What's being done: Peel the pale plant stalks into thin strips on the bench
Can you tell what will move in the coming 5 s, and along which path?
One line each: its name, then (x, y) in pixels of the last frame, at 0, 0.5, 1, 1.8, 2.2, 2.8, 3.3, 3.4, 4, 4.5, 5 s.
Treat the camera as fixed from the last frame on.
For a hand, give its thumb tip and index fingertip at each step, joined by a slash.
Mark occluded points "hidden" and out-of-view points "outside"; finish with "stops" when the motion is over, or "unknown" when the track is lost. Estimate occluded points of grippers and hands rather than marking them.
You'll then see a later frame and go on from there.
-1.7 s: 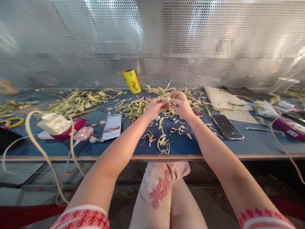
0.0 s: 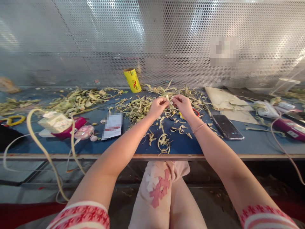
right hand: (171, 98)/(171, 99) (167, 102)/(166, 104) (168, 102)/(167, 102) (170, 103)/(168, 101) (168, 102)/(167, 98) (167, 101)/(168, 98) (170, 97)/(170, 101) (168, 100)/(171, 102) (169, 102)/(171, 98) stops

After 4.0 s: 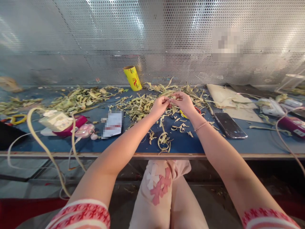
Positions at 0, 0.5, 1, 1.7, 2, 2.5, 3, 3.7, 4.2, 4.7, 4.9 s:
left hand: (173, 99)/(171, 101) (170, 100)/(169, 102) (172, 101)/(170, 99) (173, 104)/(170, 100) (172, 103)/(170, 100) (171, 99)/(169, 99) (171, 97)/(170, 98) (173, 96)/(172, 98) (170, 94)/(170, 96) stops
right hand: (170, 100)/(172, 96) (170, 101)/(171, 98) (171, 98)/(172, 97) (172, 96)/(174, 96) (173, 97)/(174, 96) (175, 96)/(176, 95) (173, 95)/(176, 95) (175, 95)/(178, 94) (174, 93)/(174, 95) stops

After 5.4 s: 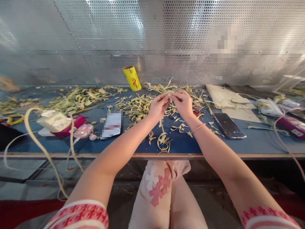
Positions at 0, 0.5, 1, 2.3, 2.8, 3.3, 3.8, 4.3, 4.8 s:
left hand: (169, 96)/(169, 94) (168, 95)/(167, 98) (168, 95)/(166, 98) (168, 98)/(167, 99) (169, 99)/(169, 100) (169, 101)/(169, 101) (171, 102)/(171, 104) (172, 103)/(174, 103) (175, 103)/(173, 104)
right hand: (172, 96)/(169, 94) (170, 99)/(167, 94) (168, 101)/(168, 95) (168, 101)/(170, 97) (170, 100)/(171, 99) (170, 99)/(169, 101) (172, 99)/(172, 102) stops

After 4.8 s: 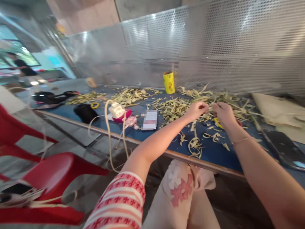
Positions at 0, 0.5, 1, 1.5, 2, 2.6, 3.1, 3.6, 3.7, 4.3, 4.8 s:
left hand: (214, 109)/(211, 110) (210, 107)/(208, 109) (203, 103)/(202, 105) (210, 102)/(207, 108) (209, 101)/(204, 107) (209, 99)/(203, 104) (210, 103)/(205, 106) (208, 101)/(203, 104) (209, 101)/(203, 105) (204, 99)/(200, 104) (210, 102)/(205, 106)

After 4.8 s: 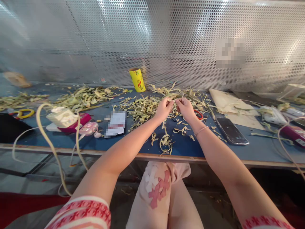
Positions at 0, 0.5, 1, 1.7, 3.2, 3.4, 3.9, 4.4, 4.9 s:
pale plant stalk piece: (174, 102) (175, 101) (178, 104) (179, 108) (173, 103) (173, 103) (171, 102) stops
left hand: (175, 99)/(172, 103) (175, 98)/(170, 103) (178, 100)/(174, 104) (179, 106)/(177, 107) (172, 107)/(177, 105) (169, 108)/(174, 108) (169, 102)/(169, 104) (171, 101)/(169, 105) (170, 101)/(166, 104)
right hand: (173, 98)/(176, 103) (174, 97)/(178, 102) (177, 96)/(180, 101) (174, 99)/(178, 103) (175, 101)/(175, 99) (175, 102)/(175, 99) (175, 105)/(172, 102) (170, 105)/(173, 104) (171, 103)/(174, 103)

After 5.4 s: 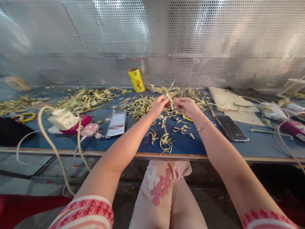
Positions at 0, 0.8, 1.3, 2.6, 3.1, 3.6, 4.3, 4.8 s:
left hand: (170, 98)/(167, 102) (173, 100)/(171, 106) (174, 100)/(171, 106) (173, 101)/(170, 104) (171, 105)/(170, 104) (170, 104)/(172, 103) (172, 99)/(170, 104) (173, 100)/(170, 103)
right hand: (173, 101)/(174, 100) (173, 103)/(173, 101) (174, 104)/(172, 102) (175, 105)/(172, 105) (173, 105)/(173, 108) (175, 104)/(172, 106) (175, 104)/(170, 105) (174, 103)/(173, 103)

